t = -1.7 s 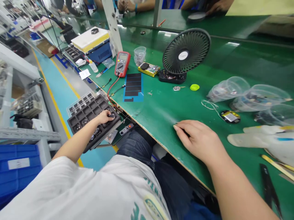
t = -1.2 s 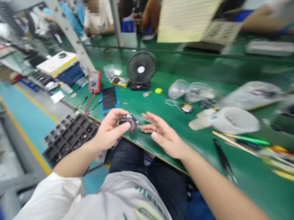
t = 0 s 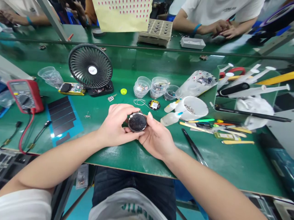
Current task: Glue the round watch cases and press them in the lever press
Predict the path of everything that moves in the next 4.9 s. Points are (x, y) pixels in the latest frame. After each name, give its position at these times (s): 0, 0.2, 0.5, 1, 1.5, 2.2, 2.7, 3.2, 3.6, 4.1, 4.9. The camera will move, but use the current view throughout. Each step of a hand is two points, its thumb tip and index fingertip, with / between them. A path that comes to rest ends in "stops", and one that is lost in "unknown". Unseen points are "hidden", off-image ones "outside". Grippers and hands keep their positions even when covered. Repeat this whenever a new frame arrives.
round black watch case: (137, 122) (137, 123) (137, 123) (135, 121) (134, 121) (132, 123) (133, 126) (133, 126) (133, 126) (118, 108) (85, 96)
watch module with yellow battery: hidden hidden hidden hidden (143, 121) (146, 119) (149, 115) (147, 115) (144, 116) (148, 113) (131, 120)
left hand: (142, 130)/(140, 111) (141, 129)/(140, 112) (141, 128)/(141, 112) (138, 125)/(141, 109) (143, 134)/(143, 109) (141, 133)/(138, 114) (142, 133)/(139, 118) (141, 132)/(140, 118) (139, 130)/(138, 118) (128, 114)/(119, 95) (96, 96)/(91, 98)
right hand: (147, 111)/(134, 117) (148, 111)/(134, 117) (146, 111)/(133, 117) (146, 113)/(134, 115) (145, 116)/(138, 110) (152, 111)/(144, 112) (155, 108)/(146, 106) (152, 110)/(144, 106) (148, 110)/(143, 106) (156, 105)/(148, 104) (126, 116)/(127, 114)

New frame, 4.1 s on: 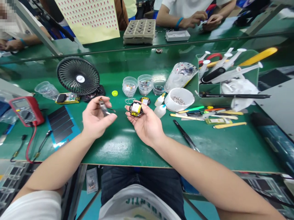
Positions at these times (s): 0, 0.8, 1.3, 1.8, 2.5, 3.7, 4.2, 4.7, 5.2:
round black watch case: (106, 109) (75, 102) outside outside outside hidden hidden hidden hidden
watch module with yellow battery: (136, 109) (120, 118) (116, 124) (117, 124) (123, 118) (121, 121) stops
left hand: (114, 112)/(106, 97) (81, 101)/(81, 104) outside unknown
right hand: (140, 102)/(135, 102) (113, 115)/(117, 113) (106, 125)/(113, 120) (105, 124)/(112, 121) (114, 119)/(119, 115) (120, 118)/(116, 112) (120, 117)/(115, 119) (122, 114)/(117, 119) (122, 115)/(121, 122)

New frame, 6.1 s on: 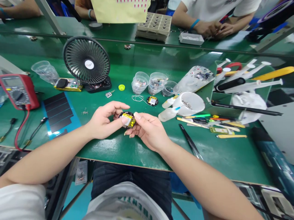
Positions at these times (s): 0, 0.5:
left hand: (127, 120)/(131, 108) (131, 138)/(136, 114)

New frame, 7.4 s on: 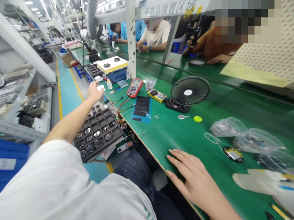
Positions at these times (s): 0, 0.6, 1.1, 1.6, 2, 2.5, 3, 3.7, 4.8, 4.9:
round black watch: (108, 137) (108, 137) (107, 136) (114, 122) (218, 155) (210, 152) (216, 157) (217, 160) (187, 134) (187, 134)
left hand: (101, 90)/(98, 84) (103, 139)/(106, 133) (104, 140)/(108, 134) (118, 125)/(118, 122) (212, 151)/(221, 148) (202, 156)/(223, 147) (204, 160)/(226, 153) (206, 164)/(229, 156) (190, 138)/(206, 126) (171, 135)/(183, 125)
right hand: (169, 170)/(165, 157) (166, 165)/(165, 157) (170, 164)/(169, 157) (171, 165)/(168, 156) (210, 153)/(207, 138) (204, 156)/(211, 143) (210, 163)/(213, 145) (206, 166)/(217, 147) (182, 161)/(180, 155) (183, 161)/(181, 156)

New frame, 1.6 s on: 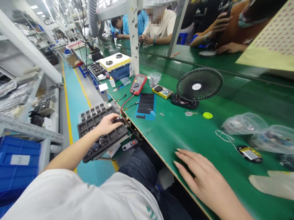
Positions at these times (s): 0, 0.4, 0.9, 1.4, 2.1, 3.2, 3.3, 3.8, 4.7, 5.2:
round black watch: (118, 120) (233, 154) (223, 151) (231, 157) (232, 161) (197, 131) (197, 131) (197, 131) (197, 131) hidden
round black watch case: (102, 132) (102, 132) (102, 132) hidden hidden hidden hidden (99, 134) (195, 157) (236, 160)
left hand: (122, 123)/(122, 120) (226, 151)/(236, 148) (214, 156)/(239, 146) (216, 160)/(243, 153) (219, 164)/(247, 156) (200, 136)/(218, 123) (178, 132)/(192, 122) (102, 137)/(101, 134) (190, 154)/(195, 144) (226, 169)/(245, 152)
right hand: (179, 164)/(175, 155) (223, 152)/(220, 136) (216, 156)/(225, 142) (223, 164)/(227, 144) (219, 167)/(232, 147) (191, 160)/(189, 154) (191, 161)/(189, 155) (183, 161)/(180, 152) (213, 155)/(189, 152) (255, 159)/(219, 147)

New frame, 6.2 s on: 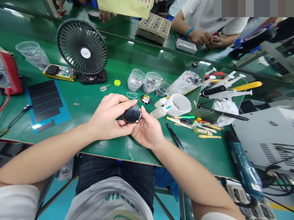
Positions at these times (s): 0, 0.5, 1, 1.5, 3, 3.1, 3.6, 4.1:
round black watch case: (132, 114) (131, 115) (125, 116) (128, 117) (129, 117) (129, 117) (127, 115) (120, 105)
left hand: (132, 119)/(139, 103) (129, 120)/(138, 104) (127, 122)/(131, 106) (129, 120)/(134, 109) (130, 120)/(136, 109) (130, 120)/(136, 109) (128, 122)/(130, 107) (129, 117)/(122, 94)
right hand: (139, 102)/(121, 112) (140, 109)/(129, 103) (145, 108)/(135, 99) (142, 110)/(131, 102) (139, 109)/(130, 102) (139, 109)/(130, 103) (141, 108)/(130, 105) (146, 105)/(136, 100)

